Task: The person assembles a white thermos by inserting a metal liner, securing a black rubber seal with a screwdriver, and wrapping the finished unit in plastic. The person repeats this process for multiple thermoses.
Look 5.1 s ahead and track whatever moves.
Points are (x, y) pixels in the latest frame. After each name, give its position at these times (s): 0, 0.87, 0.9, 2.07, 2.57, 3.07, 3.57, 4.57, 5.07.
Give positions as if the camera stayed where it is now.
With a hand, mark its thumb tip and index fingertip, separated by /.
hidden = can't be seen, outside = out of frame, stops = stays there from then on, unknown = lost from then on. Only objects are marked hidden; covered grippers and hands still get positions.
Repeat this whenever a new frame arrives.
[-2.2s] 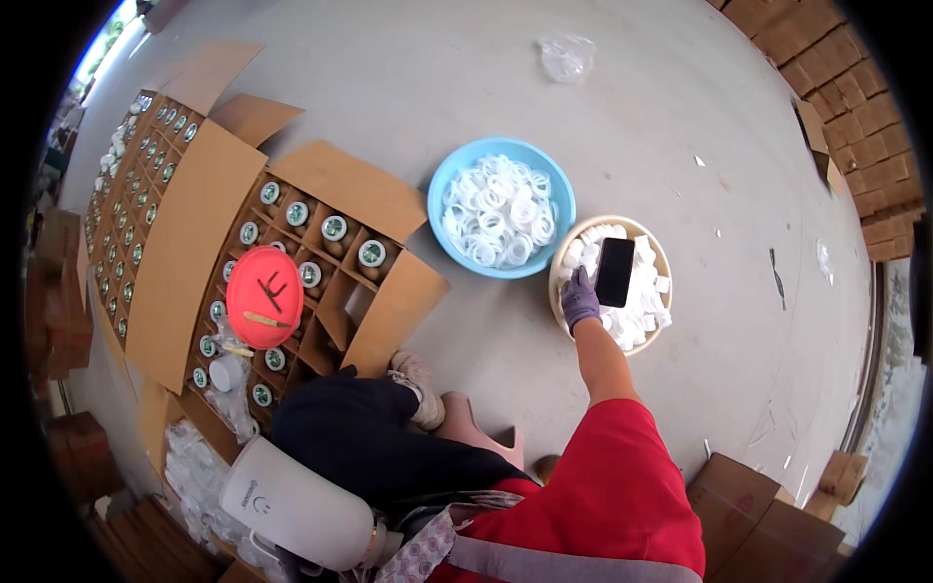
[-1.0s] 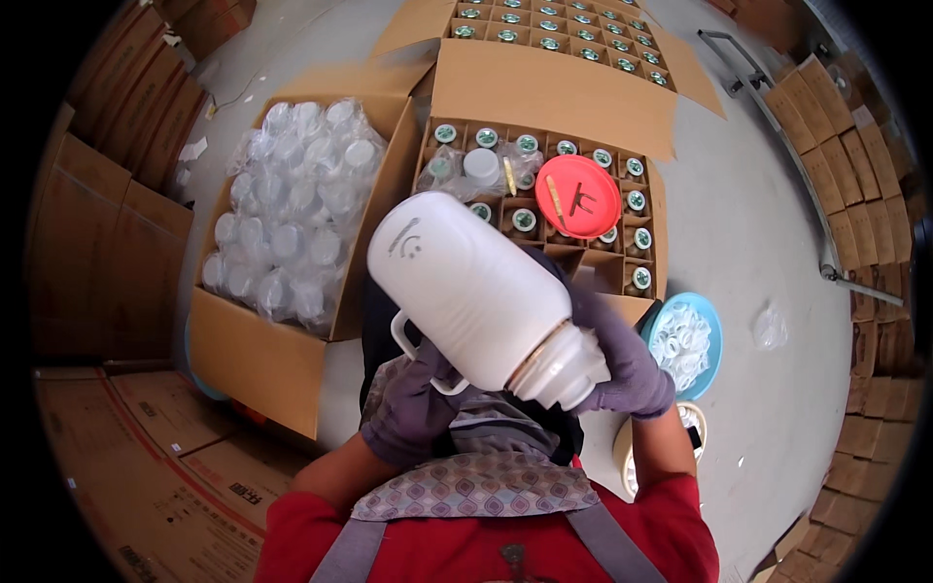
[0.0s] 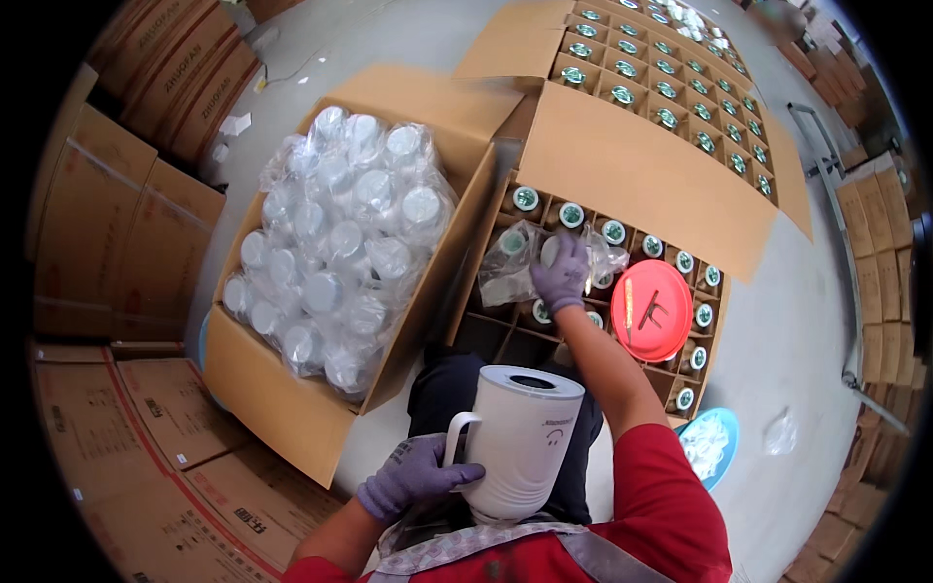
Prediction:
white thermos with handle: (520, 442) (442, 359) (435, 364) (524, 460) (524, 460) (524, 460) (503, 464) (518, 468) (533, 479)
translucent white cup lid: (555, 252) (544, 390) (533, 392) (522, 377) (522, 377) (522, 377) (497, 378) (516, 377) (545, 382)
clear plastic bag: (528, 264) (528, 264) (528, 264) (528, 264) (543, 270) (555, 265) (550, 269) (550, 269) (588, 298)
small yellow hand tool: (591, 273) (591, 273) (591, 273) (591, 258) hidden hidden hidden hidden (635, 328)
left hand: (479, 465)/(479, 455) (492, 458)/(479, 424) (491, 462)/(481, 431) (450, 447)/(458, 438) (503, 264)/(509, 221) (523, 273)/(495, 235) (550, 325)/(565, 346) (546, 346)/(565, 337) (561, 339)/(544, 266)
right hand: (531, 269)/(548, 233) (592, 487)/(606, 407) (575, 485)/(616, 415) (584, 272)/(592, 270) (584, 276)/(589, 272) (571, 322)/(581, 311) (557, 297)/(573, 283) (668, 285)/(678, 285) (594, 303)/(595, 302)

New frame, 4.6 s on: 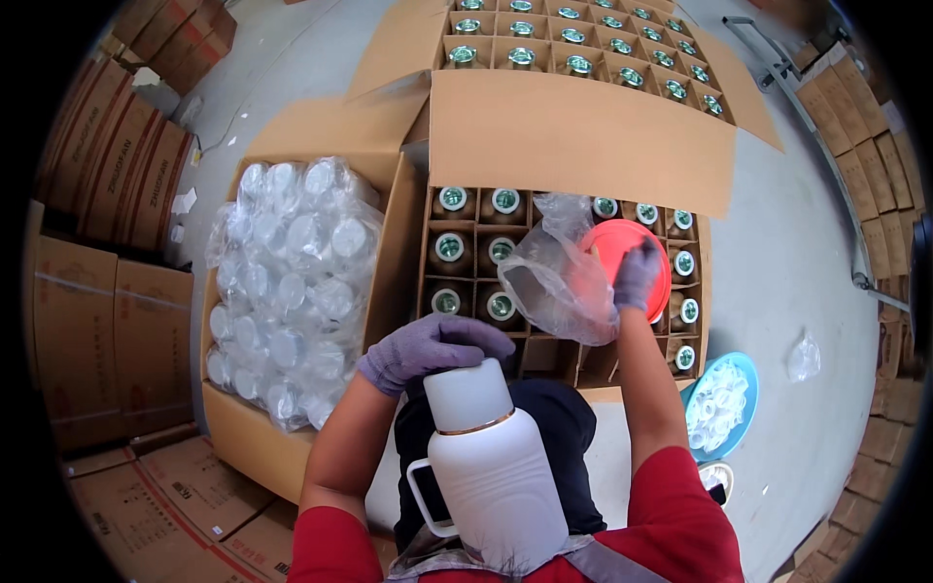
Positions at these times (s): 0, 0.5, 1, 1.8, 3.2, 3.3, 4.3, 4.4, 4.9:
white thermos with handle: (496, 485) (509, 496) (509, 496) (509, 496) (585, 542) (586, 540) (382, 175) (361, 157) (384, 175)
translucent white cup lid: (468, 395) (491, 397) (491, 397) (491, 397) hidden hidden (398, 83) (362, 90) (366, 156)
clear plastic bag: (557, 277) (544, 285) (516, 286) (490, 400) (619, 554) (612, 554) (370, 170) (351, 148) (377, 172)
left hand: (478, 362)/(503, 344) (504, 344)/(472, 269) (513, 350)/(481, 276) (423, 422)/(429, 398) (605, 579)/(609, 558) (608, 580)/(614, 561) (359, 428)/(348, 392) (335, 403)/(326, 373) (307, 215)/(292, 192)
right hand: (628, 244)/(642, 241) (545, 290)/(548, 287) (535, 328)/(528, 318) (565, 454)/(570, 444) (673, 546)/(660, 548) (667, 541)/(650, 559) (408, 191)/(427, 172) (375, 170)/(385, 152) (389, 203)/(402, 193)

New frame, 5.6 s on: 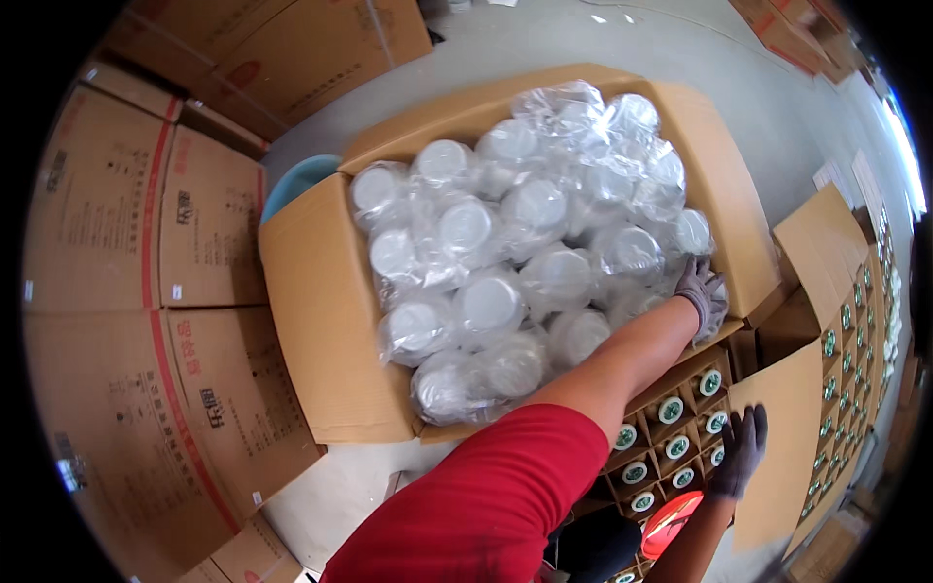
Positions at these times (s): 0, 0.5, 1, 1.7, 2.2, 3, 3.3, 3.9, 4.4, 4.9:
white thermos with handle: (418, 329) (418, 329) (430, 290) outside outside outside outside outside outside outside
clear plastic bag: (415, 334) (415, 334) (431, 287) outside (682, 502) (692, 439) stops
translucent white cup lid: (413, 325) (413, 325) (428, 284) outside outside outside outside (700, 461) stops
left hand: (706, 318)/(723, 303) (416, 352)/(435, 312) (453, 309)/(451, 306) outside (598, 580)/(615, 556) outside/(624, 563) outside/(590, 573) outside outside outside
right hand: (751, 418)/(756, 405) (671, 505)/(687, 482) outside/(642, 578) outside (756, 537)/(752, 524) outside/(628, 574) outside/(619, 568) (699, 487)/(726, 473) outside outside

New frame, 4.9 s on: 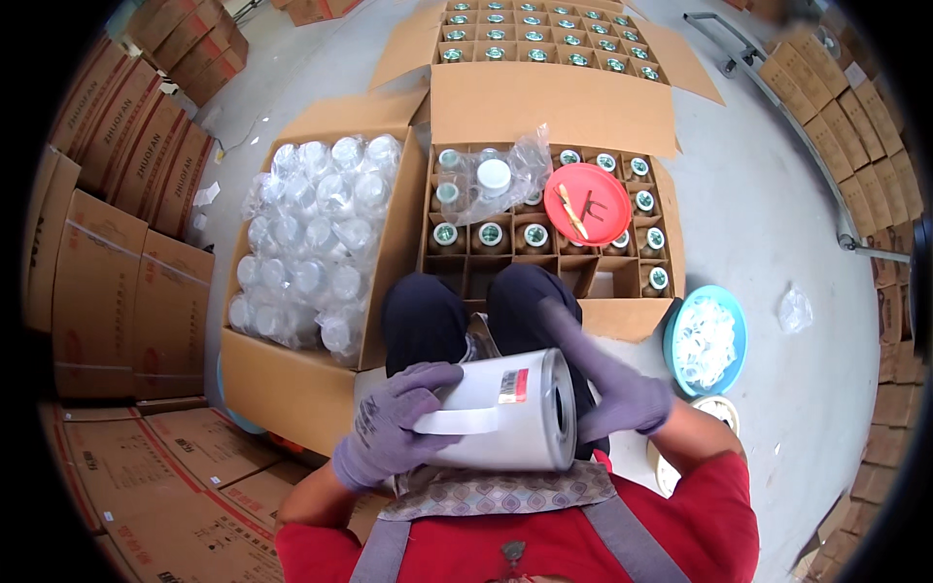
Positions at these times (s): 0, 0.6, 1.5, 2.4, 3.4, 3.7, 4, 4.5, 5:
white thermos with handle: (488, 412) (458, 417) (551, 370) stops
round thermos base with black center: (560, 410) (510, 393) (584, 246) (515, 175) (521, 187) stops
shiny silver thermos liner: (656, 280) (656, 280) (656, 280) (656, 280) (661, 281) (660, 272) (692, 257) (705, 236) (698, 235)
left hand: (460, 436)/(440, 420) (427, 417)/(425, 400) (555, 271)/(577, 228) (563, 206)/(559, 187) (636, 297)/(629, 284) (636, 291)/(632, 270) (562, 162)/(549, 134) (618, 382)/(620, 356) (633, 353)/(650, 318)
right hand: (566, 434)/(545, 320) (569, 467)/(538, 413) (614, 237)/(570, 195) (648, 284)/(657, 269) (649, 287)/(662, 270) (650, 281)/(664, 264) (701, 269)/(714, 239) (747, 257)/(753, 241) (736, 257)/(754, 217)

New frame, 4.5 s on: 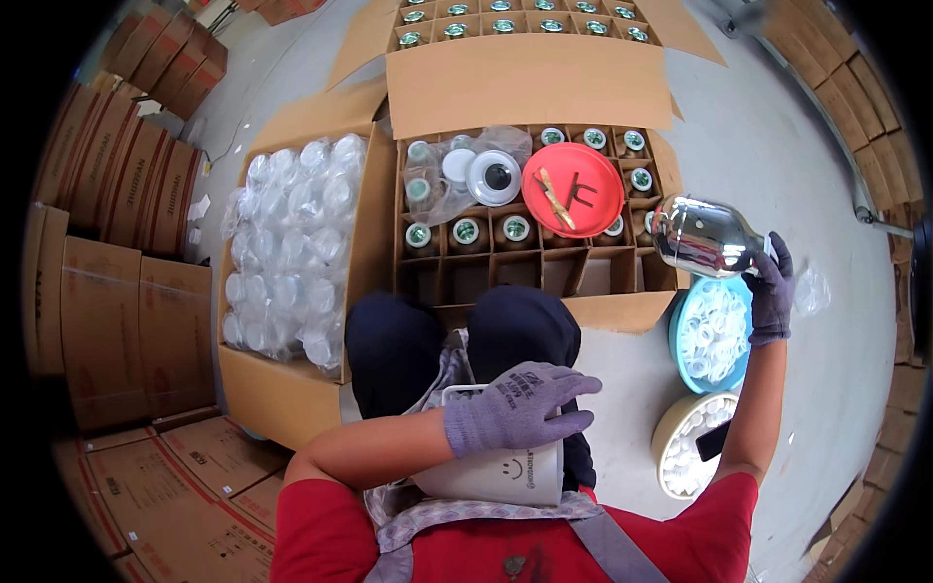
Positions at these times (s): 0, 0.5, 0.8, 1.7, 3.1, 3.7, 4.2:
white thermos with handle: (488, 463) (488, 463) (488, 463) (493, 441) (431, 454) (424, 463) (424, 463)
shiny silver thermos liner: (706, 238) (676, 247) (671, 252) (603, 276) (552, 349) (447, 416) (531, 495)
left hand: (585, 421)/(592, 387) (600, 395)/(621, 357) (599, 302)/(603, 171) (464, 406)/(463, 378) (426, 437)/(430, 388) (512, 326)/(435, 198) (389, 414)/(388, 356)
right hand: (758, 256)/(767, 234) (743, 264)/(769, 212) (676, 255)/(685, 155) (651, 257)/(665, 240) (673, 258)/(677, 192) (628, 275)/(562, 247) (667, 356)/(650, 309)

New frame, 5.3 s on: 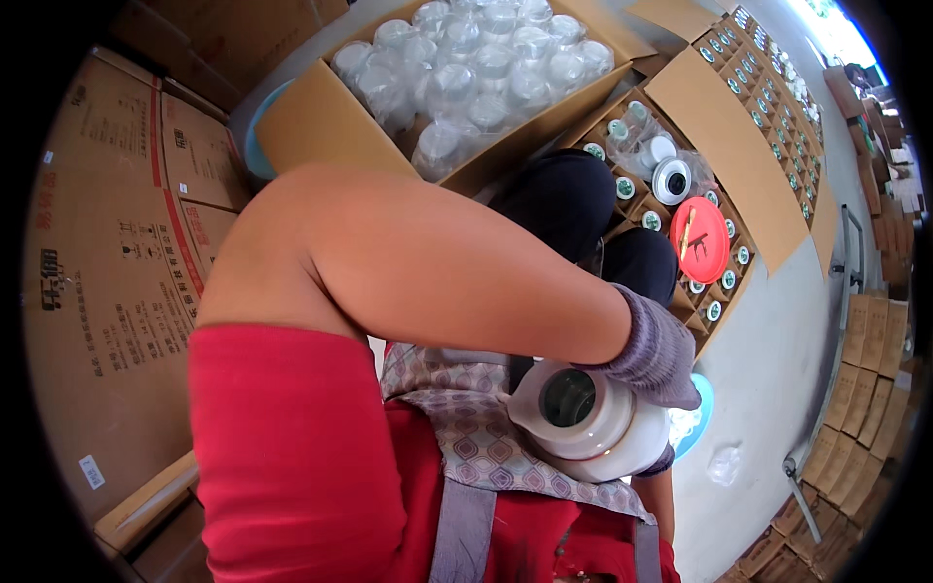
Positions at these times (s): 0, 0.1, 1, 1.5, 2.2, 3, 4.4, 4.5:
white thermos with handle: (598, 423) (596, 428) (612, 423) (601, 268) (671, 199) (639, 298) (598, 310) (609, 305)
round thermos base with black center: (672, 181) (672, 181) (672, 181) (672, 181) (688, 185) (702, 326) (650, 337) (673, 331)
shiny silver thermos liner: (569, 398) (572, 406) (596, 419) (626, 344) (661, 193) hidden hidden hidden
left hand: (689, 403)/(653, 370) (688, 406)/(652, 376) (694, 384)/(672, 367) (605, 279)/(608, 252) (608, 188)/(591, 169) (602, 310)/(593, 278) (589, 321)/(597, 294) (591, 356)/(598, 326)
right hand: (614, 417)/(618, 382) (613, 416)/(617, 381) (628, 384)/(628, 351) (657, 307)/(648, 276) (691, 198)/(693, 188) (669, 400)/(716, 262) (639, 336)/(665, 262) (655, 290)/(677, 246)

